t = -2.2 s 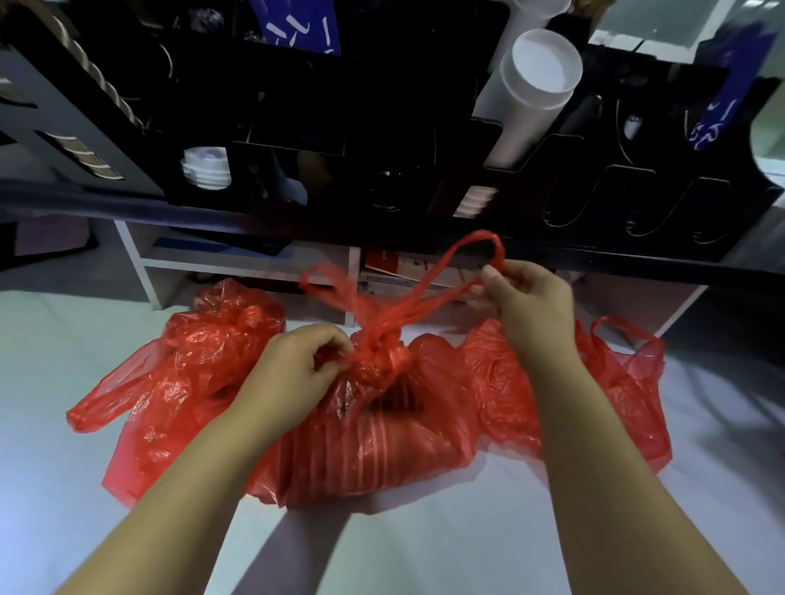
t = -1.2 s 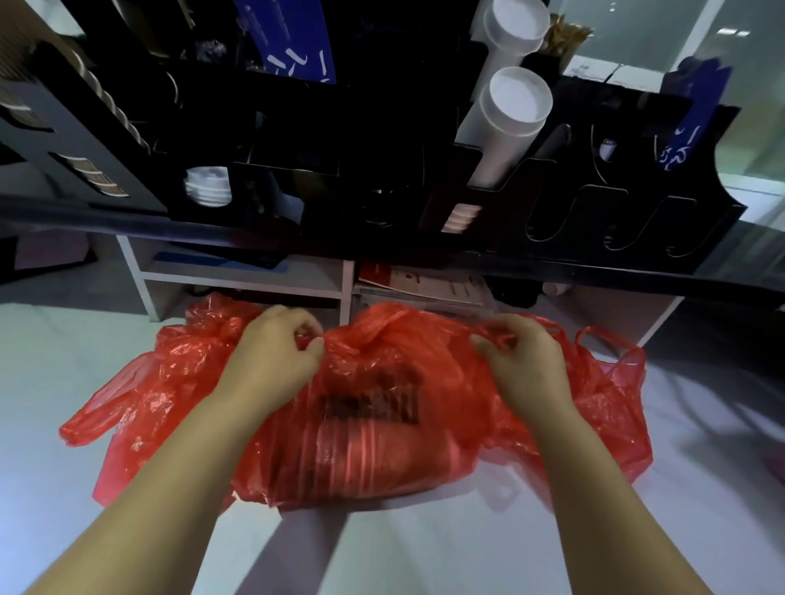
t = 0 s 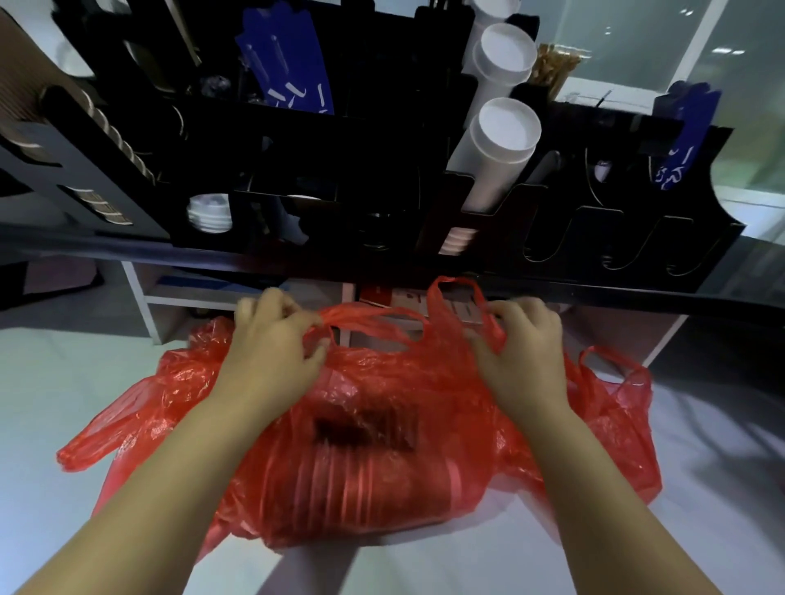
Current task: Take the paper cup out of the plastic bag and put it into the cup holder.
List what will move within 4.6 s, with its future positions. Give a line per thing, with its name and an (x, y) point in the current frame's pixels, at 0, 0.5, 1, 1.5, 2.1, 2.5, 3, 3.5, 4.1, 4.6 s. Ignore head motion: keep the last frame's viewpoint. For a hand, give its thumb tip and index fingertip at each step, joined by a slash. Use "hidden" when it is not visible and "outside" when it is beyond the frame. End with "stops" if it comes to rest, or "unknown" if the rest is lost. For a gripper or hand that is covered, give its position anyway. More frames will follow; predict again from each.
red plastic bag: (374, 436) (365, 450) (345, 464) (351, 450) (346, 461) (354, 468) (366, 473) stops
stack of black paper cups: hidden hidden hidden hidden (342, 395) (355, 398) (363, 411) (374, 355) (363, 338) (352, 375)
left hand: (323, 334)/(316, 322) (323, 395)/(344, 371) (275, 411)/(321, 411) (337, 406)/(299, 411) (311, 419)/(353, 352) (322, 443)/(343, 359) (332, 449)/(347, 390) (366, 385)/(370, 297) (375, 360)/(349, 249) (375, 392)/(328, 300)
right hand: (468, 329)/(484, 311) (443, 388)/(418, 368) (438, 453)/(423, 439) (410, 400)/(420, 390) (397, 418)/(369, 367) (386, 423)/(381, 353) (389, 434)/(377, 385) (389, 382)/(394, 325) (363, 381)/(377, 296) (363, 424)/(372, 321)

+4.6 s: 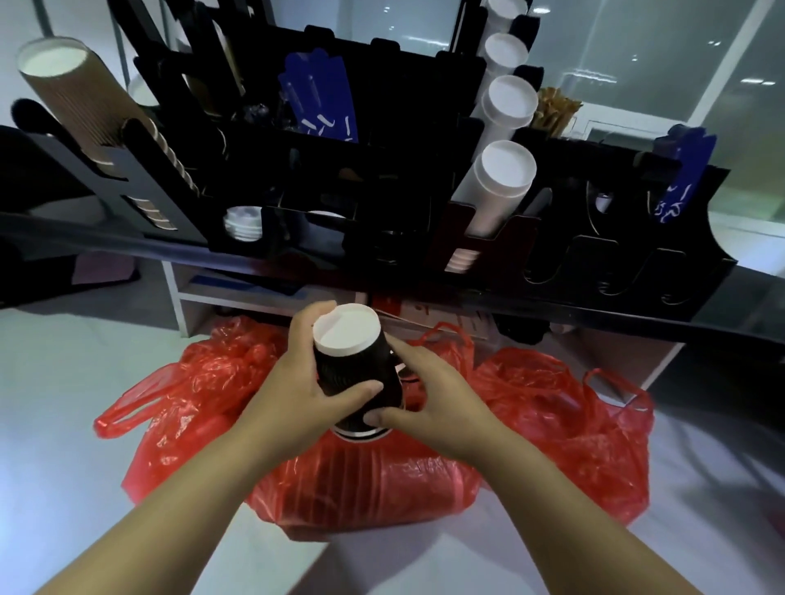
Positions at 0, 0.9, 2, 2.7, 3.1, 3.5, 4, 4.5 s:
stack of black paper cups: (357, 372) (340, 352) (402, 365) (387, 300) (310, 217) (239, 114) outside outside
left hand: (376, 387)/(342, 306) (352, 372)/(346, 308) (402, 422)/(394, 306) (361, 386)/(330, 257) (271, 297)/(255, 187) (142, 149)/(154, 112) outside (80, 45)/(86, 41)
right hand: (364, 415)/(378, 327) (389, 386)/(414, 349) (469, 318)/(477, 306) (400, 284)/(443, 246) (302, 211)/(371, 164) (205, 99)/(304, 68) outside outside

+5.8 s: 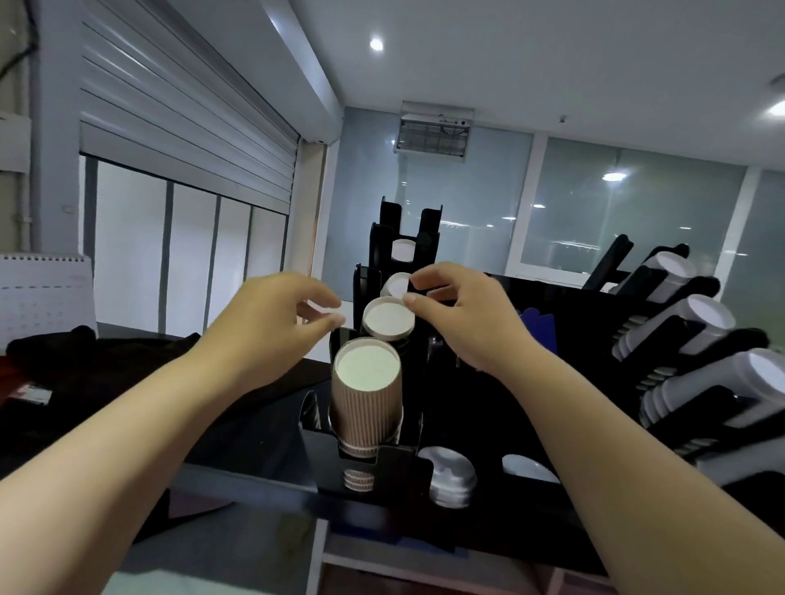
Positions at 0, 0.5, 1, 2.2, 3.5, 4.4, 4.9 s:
left hand: (345, 312)/(343, 302) (526, 449)/(509, 422) outside outside outside outside outside
right hand: (404, 292)/(405, 275) (530, 437)/(530, 420) outside outside outside outside outside

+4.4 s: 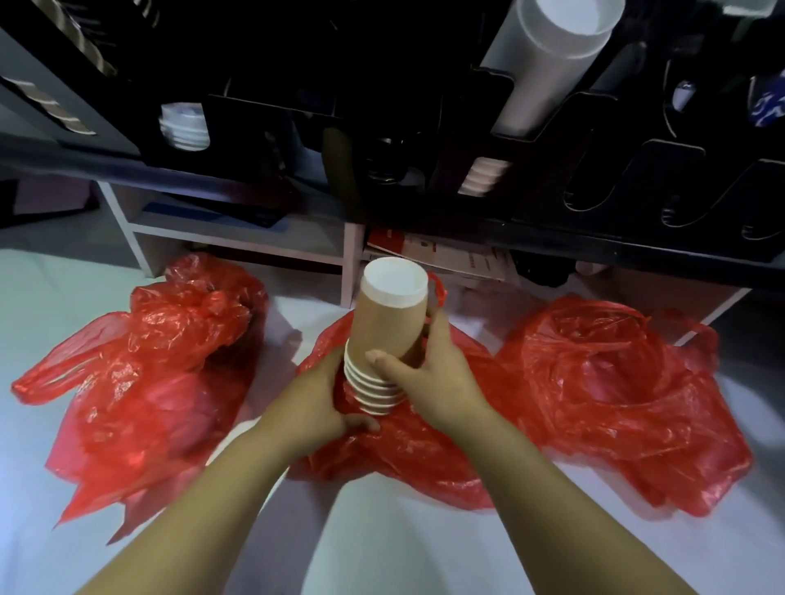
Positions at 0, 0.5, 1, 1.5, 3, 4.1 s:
stack of tan paper cups: (386, 329) (469, 264) (459, 284) (515, 286) (338, 275) hidden
stack of tan paper cups: (374, 399) (387, 368) (382, 371) (399, 363) (486, 377) outside
left hand: (385, 429)/(372, 336) (380, 431)/(369, 366) (374, 408)/(348, 343) (419, 405)/(403, 323) (383, 323)/(333, 250) unknown
right hand: (367, 355)/(407, 301) (458, 265)/(489, 245) (445, 300)/(489, 260) (478, 320)/(547, 265) (461, 399)/(509, 355) outside

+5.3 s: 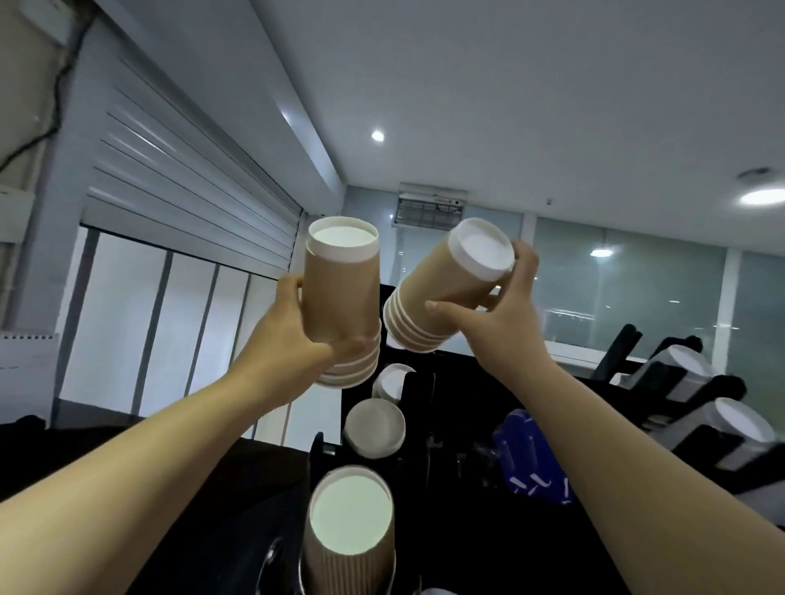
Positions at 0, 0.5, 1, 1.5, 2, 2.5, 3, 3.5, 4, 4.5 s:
stack of tan paper cups: (342, 301) (345, 334) (334, 313) (334, 315) (402, 272) (448, 238) (414, 276) (404, 285) (398, 318) (399, 317)
stack of tan paper cups: (446, 286) (415, 330) (400, 341) (393, 362) (404, 368) stops
left hand: (372, 339)/(322, 278) (368, 370)/(327, 307) (359, 349)/(317, 292) (363, 350)/(317, 291) (408, 331)/(371, 252) (379, 293)/(372, 267) (374, 310)/(375, 306) (370, 310)/(375, 307) (370, 310)/(374, 308) (374, 324)/(370, 320)
right hand: (431, 305)/(496, 238) (407, 331)/(435, 285) (384, 357)/(390, 291) (397, 353)/(387, 322) (393, 279)/(421, 227) (441, 230)/(481, 206) (410, 269)/(433, 237) (397, 274)/(408, 238) (400, 305)/(394, 323) (403, 325)/(407, 308)

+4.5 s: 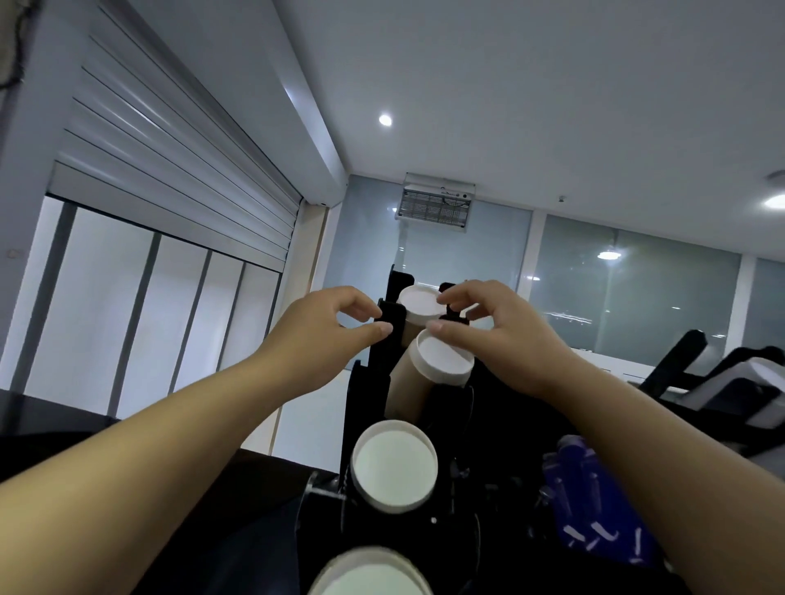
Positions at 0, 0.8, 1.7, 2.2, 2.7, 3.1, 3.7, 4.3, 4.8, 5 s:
stack of tan paper cups: (427, 374) (403, 369) (409, 371) stops
left hand: (391, 317)/(385, 312) (364, 383)/(366, 353) (360, 381)/(366, 344) (367, 408)/(361, 393) outside/(394, 541) outside outside outside unknown
right hand: (430, 320)/(434, 298) (397, 375)/(372, 324) (409, 358)/(404, 299) (398, 430)/(396, 393) (373, 502)/(388, 417) (444, 502)/(453, 424) outside/(489, 528) outside/(487, 581) outside outside

